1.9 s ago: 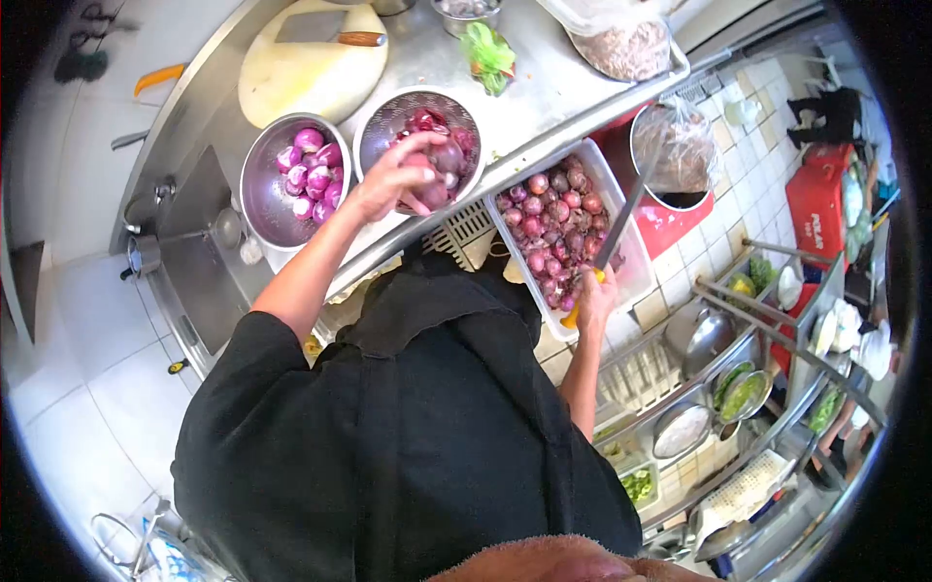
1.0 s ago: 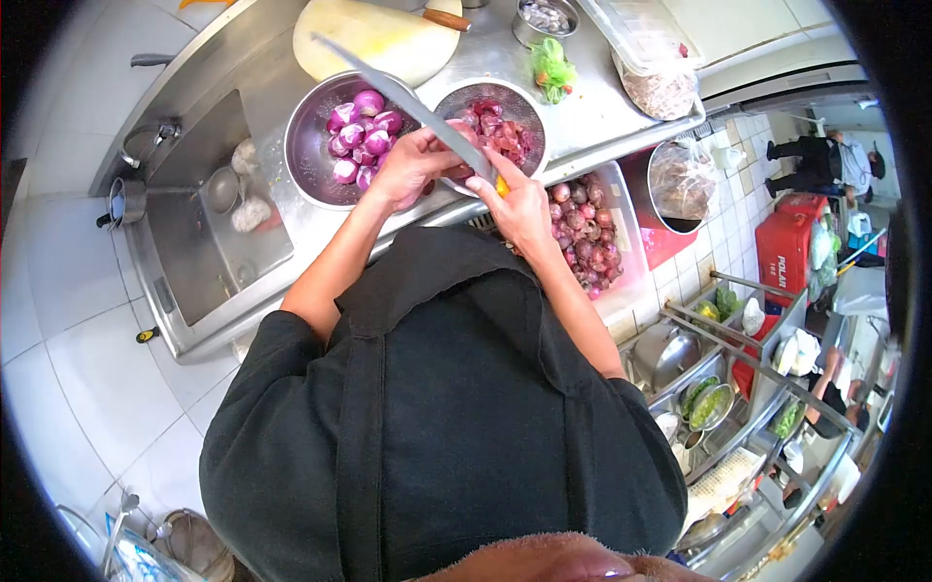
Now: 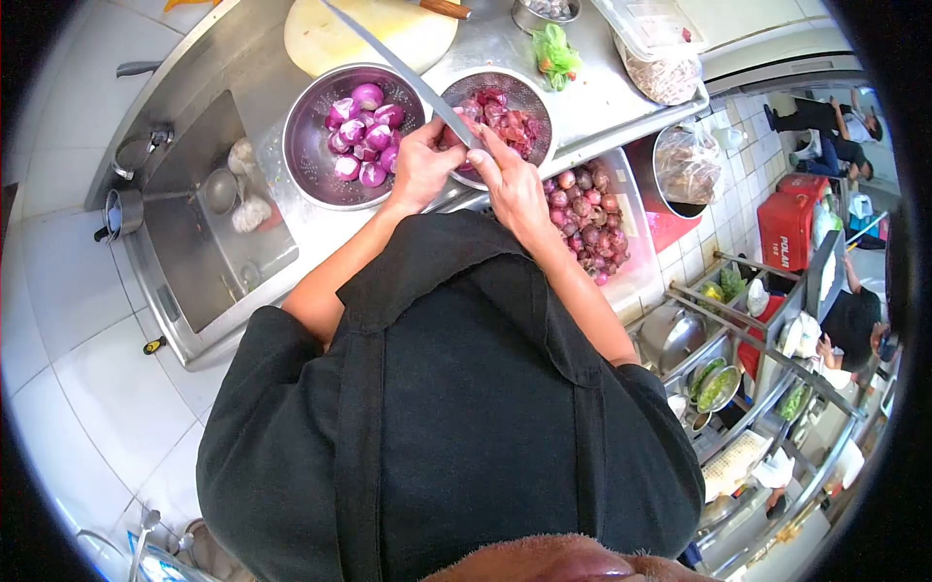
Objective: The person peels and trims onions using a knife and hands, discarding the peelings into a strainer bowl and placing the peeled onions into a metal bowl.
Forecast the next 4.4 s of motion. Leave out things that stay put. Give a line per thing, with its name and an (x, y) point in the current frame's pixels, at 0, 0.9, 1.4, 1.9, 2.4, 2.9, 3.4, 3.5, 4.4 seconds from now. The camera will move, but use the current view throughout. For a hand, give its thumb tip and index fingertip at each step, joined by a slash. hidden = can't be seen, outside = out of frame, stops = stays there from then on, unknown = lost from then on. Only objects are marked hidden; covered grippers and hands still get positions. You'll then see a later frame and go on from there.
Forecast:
long knife with yellow handle: (425, 93) (485, 100) (525, 117) (483, 110) (446, 124) (486, 93) (404, 121) (398, 127) (448, 99)
red onion: (456, 134) (465, 133) (461, 143) (446, 127) (435, 128) (478, 156) (451, 145) (449, 149) (441, 136)
left hand: (470, 141)/(466, 115) (471, 151)/(471, 105) (473, 162)/(469, 128) (450, 137)/(450, 107) (445, 123)/(451, 112) (482, 168)/(485, 139) (454, 153)/(462, 140) (453, 158)/(461, 142) (450, 153)/(447, 116)
right hand: (476, 150)/(485, 129) (511, 117)/(488, 157) (549, 128)/(514, 157) (507, 155)/(513, 141) (487, 185)/(498, 169) (503, 132)/(496, 147) (469, 178)/(476, 147) (463, 183)/(473, 147) (492, 138)/(473, 139)

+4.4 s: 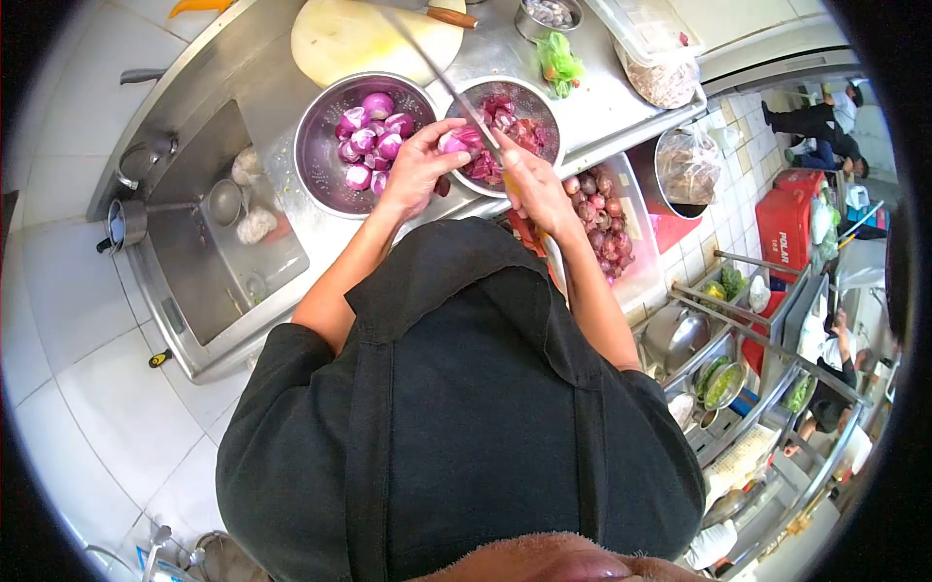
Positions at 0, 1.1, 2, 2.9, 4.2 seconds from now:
long knife with yellow handle: (466, 108) (422, 119) (459, 124) (487, 105) (431, 128)
left hand: (467, 161)/(462, 124) (464, 157)/(463, 129) (476, 158)/(466, 126) (450, 141)/(453, 118) (479, 157)/(463, 126)
right hand: (511, 146)/(489, 146) (479, 170)/(484, 142) (490, 158)/(491, 137) (505, 145)/(503, 132) (488, 172)/(491, 144)

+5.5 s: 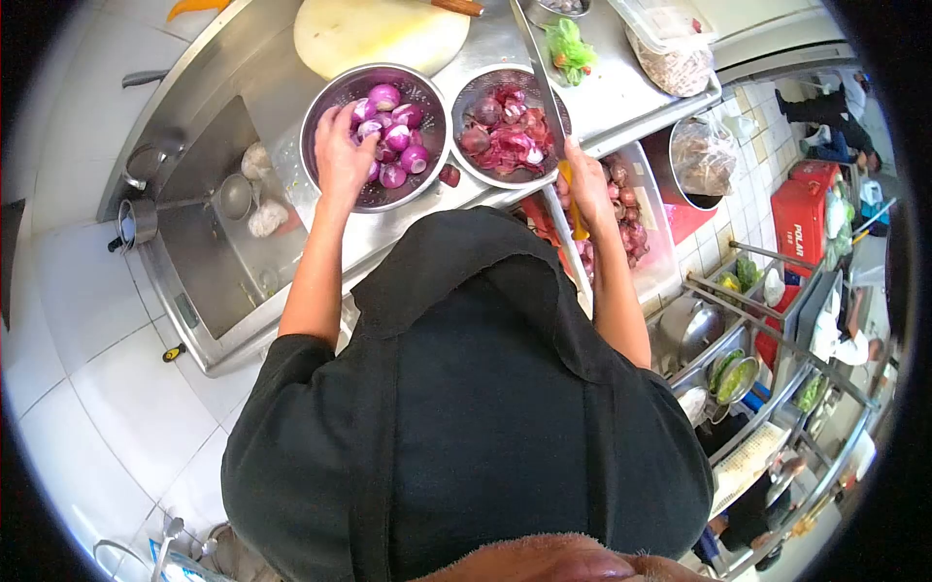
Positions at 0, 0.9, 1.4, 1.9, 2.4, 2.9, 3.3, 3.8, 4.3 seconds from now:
long knife with yellow handle: (550, 113) (544, 103) (456, 111) (468, 82) (545, 78) (515, 77) (524, 87) (456, 96) (464, 68)
red onion: (488, 111) (494, 106) (456, 113) (481, 125) (493, 117) (483, 109) (459, 103) (436, 86) (462, 95)
left hand: (373, 133)/(356, 108) (499, 114)/(504, 87) (470, 124)/(466, 97) (499, 143)/(492, 110) (496, 137)/(495, 91) (496, 129)/(490, 83) (469, 114)/(467, 78) (443, 89)/(442, 70) (480, 110)/(468, 76)
right hand: (568, 141)/(560, 175) (537, 157)/(548, 122) (507, 165)/(514, 143) (506, 139)/(513, 116) (573, 106)/(545, 157) (541, 98)/(514, 144) (545, 118)/(529, 115) (509, 158)/(514, 140) (498, 127)/(503, 110)

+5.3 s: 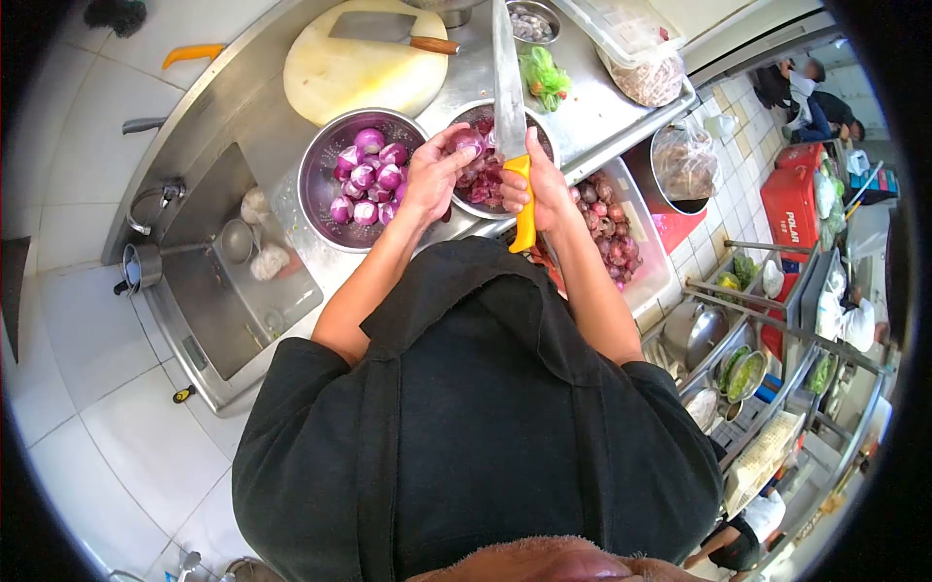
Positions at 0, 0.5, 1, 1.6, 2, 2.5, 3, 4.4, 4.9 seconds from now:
long knife with yellow handle: (510, 116) (483, 126) (443, 121) (435, 119) (441, 131) (479, 115) (479, 107) (483, 114) (508, 130)
red onion: (466, 144) (454, 141) (469, 146) (460, 159) (469, 157) (474, 166) (467, 168) (474, 182) (372, 169)
left hand: (470, 149)/(466, 125) (445, 139)/(461, 129) (458, 145)/(474, 141) (477, 164)/(473, 143) (472, 159)/(475, 145) (477, 176)/(477, 148) (463, 174)/(471, 141) (470, 197)/(484, 153) (387, 185)/(380, 150)
right hand: (533, 129)/(509, 165) (514, 164)/(517, 151) (494, 172)/(497, 149) (495, 177)/(497, 151) (495, 183)/(494, 154) (511, 162)/(503, 153) (512, 159)/(506, 194) (510, 159)/(501, 170) (529, 150)/(522, 192)

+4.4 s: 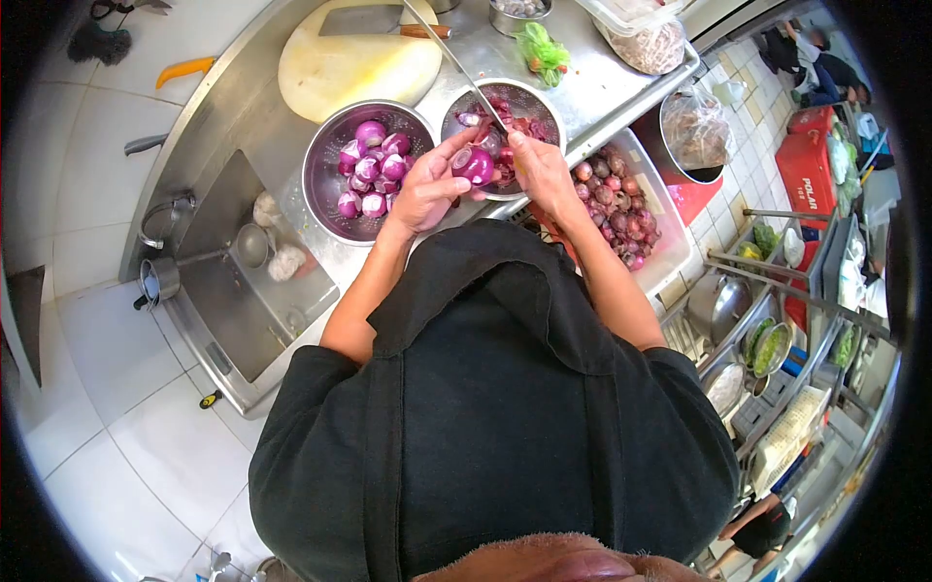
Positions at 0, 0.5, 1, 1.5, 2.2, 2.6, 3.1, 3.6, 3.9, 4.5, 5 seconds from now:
long knife with yellow handle: (478, 95) (505, 108) (539, 122) (539, 126) (457, 129) (458, 129) (451, 117) (451, 109) (453, 95) (499, 97) (500, 100)
red onion: (473, 164) (371, 161) hidden hidden hidden hidden hidden hidden hidden hidden hidden
red onion: hidden (462, 159) (470, 155) (487, 148) (448, 127) (450, 124) (448, 116) (452, 118) (463, 123) (483, 137) (479, 134)
left hand: (470, 180)/(482, 134) (388, 176)/(378, 141) (466, 164)/(461, 150) (499, 160)/(485, 137) (463, 128)/(460, 108) (460, 130)/(453, 108) (457, 124)/(456, 102) (462, 129)/(461, 101) (480, 136)/(465, 101) (494, 155)/(479, 118) (490, 156)/(482, 109)
right hand: (511, 138)/(504, 150) (529, 127)/(526, 170) (559, 157)/(549, 191) (560, 165)/(551, 199) (511, 181)/(516, 165) (512, 185)/(515, 170) (503, 177)/(508, 162) (502, 174)/(505, 159) (498, 161)/(499, 148) (519, 120)/(509, 167) (527, 121)/(516, 169)

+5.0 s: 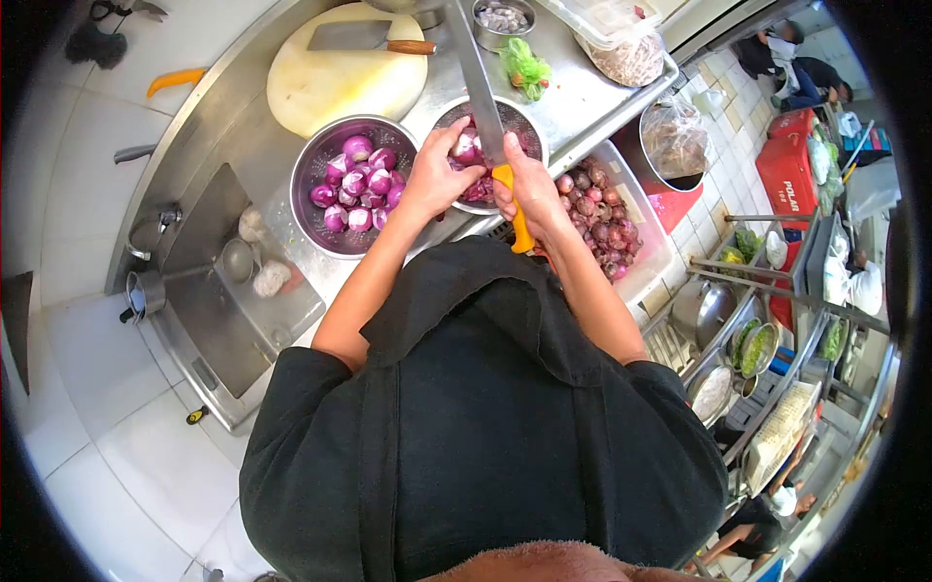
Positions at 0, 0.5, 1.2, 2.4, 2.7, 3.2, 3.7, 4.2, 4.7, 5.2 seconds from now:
long knife with yellow handle: (485, 113) (501, 118) (442, 141) (461, 149) (482, 122) (490, 118) (471, 120) (468, 121) (458, 119) (417, 132)
red onion: (465, 147) (449, 150) (430, 141) (467, 174) (469, 174) (460, 161) (458, 170) (457, 170) (448, 153) (453, 165)
left hand: (475, 168)/(466, 122) (460, 161)/(451, 130) (438, 142)/(440, 125) (472, 187)/(468, 155) (471, 192)/(468, 149) (454, 161)/(460, 140) (481, 193)/(465, 149) (482, 194)/(462, 148) (437, 150)/(450, 141) (451, 163)/(457, 147)
right hand: (511, 134)/(500, 181) (522, 141)/(506, 177) (492, 195)/(497, 180) (495, 173)/(487, 166) (509, 154)/(512, 192) (514, 148)/(511, 184) (504, 158)/(501, 194) (501, 162)/(497, 198) (492, 160)/(491, 143) (476, 179)/(475, 155)

